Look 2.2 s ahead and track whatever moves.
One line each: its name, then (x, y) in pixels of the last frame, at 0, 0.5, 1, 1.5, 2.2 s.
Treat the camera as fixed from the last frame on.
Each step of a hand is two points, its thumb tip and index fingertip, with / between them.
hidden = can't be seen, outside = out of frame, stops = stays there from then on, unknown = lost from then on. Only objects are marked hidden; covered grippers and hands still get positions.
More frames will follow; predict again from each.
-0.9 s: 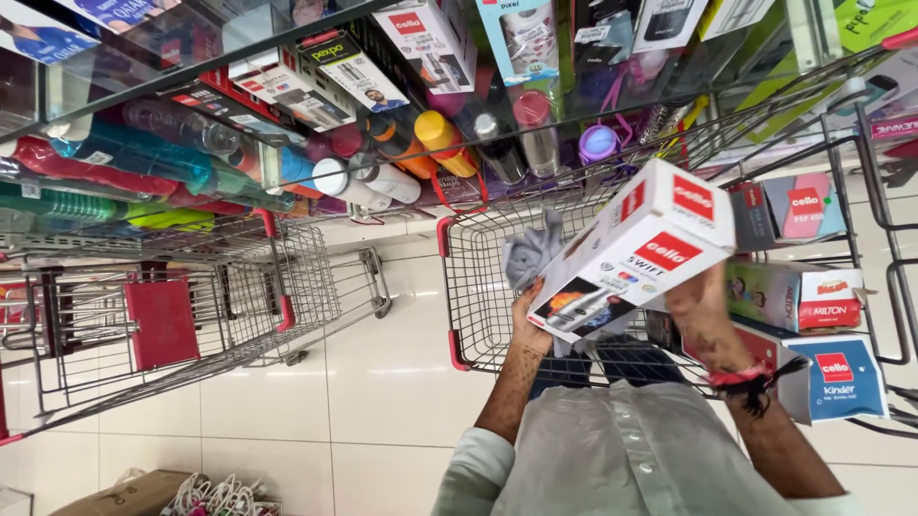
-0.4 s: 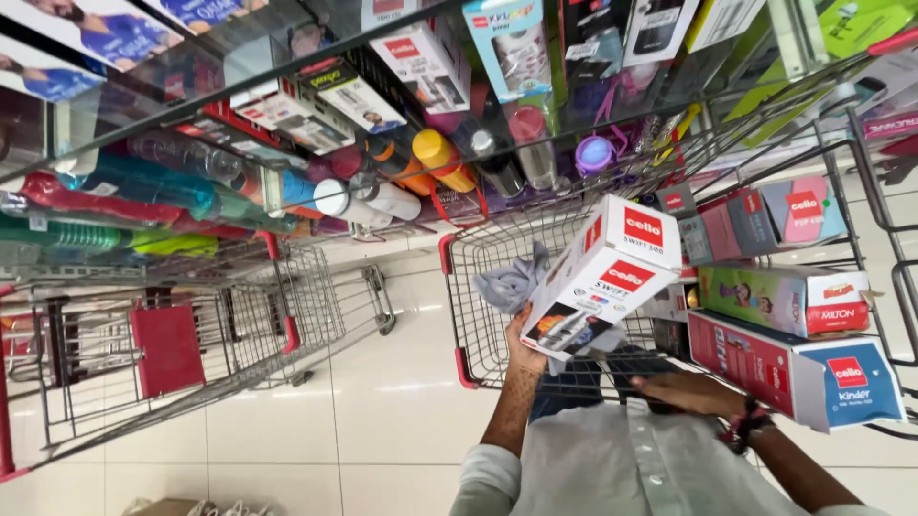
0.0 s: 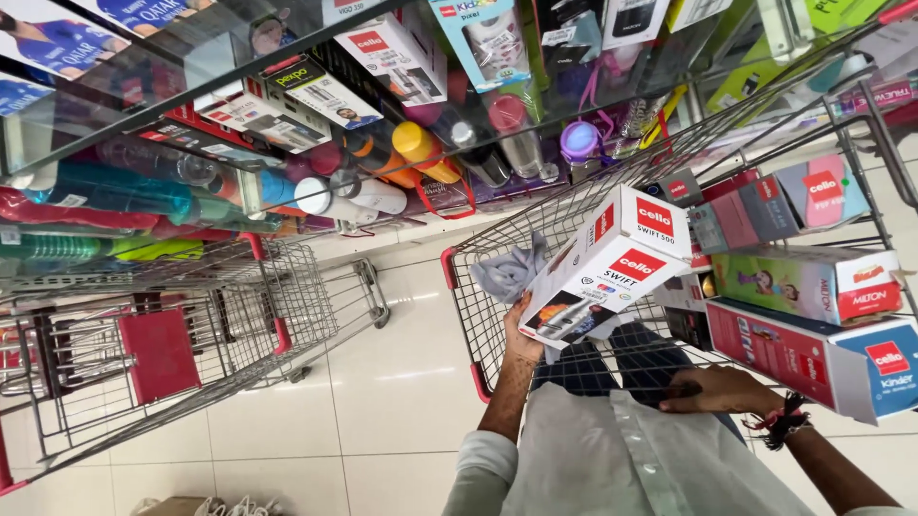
white Cello Swift bottle box: (608, 267) (635, 273) (665, 285) (696, 274) (740, 253)
wire shopping cart with red trim, loaded with boxes: (680, 284) (708, 283) (751, 288) (780, 276) (865, 224)
left hand: (524, 297)/(540, 288) (552, 301)/(566, 290) (579, 314)/(589, 303) (606, 305)/(616, 294) (653, 296)/(654, 284)
right hand: (662, 406)/(675, 396) (685, 399)/(678, 386) (746, 410)/(741, 398) (775, 397)/(768, 385) (870, 379)/(849, 359)

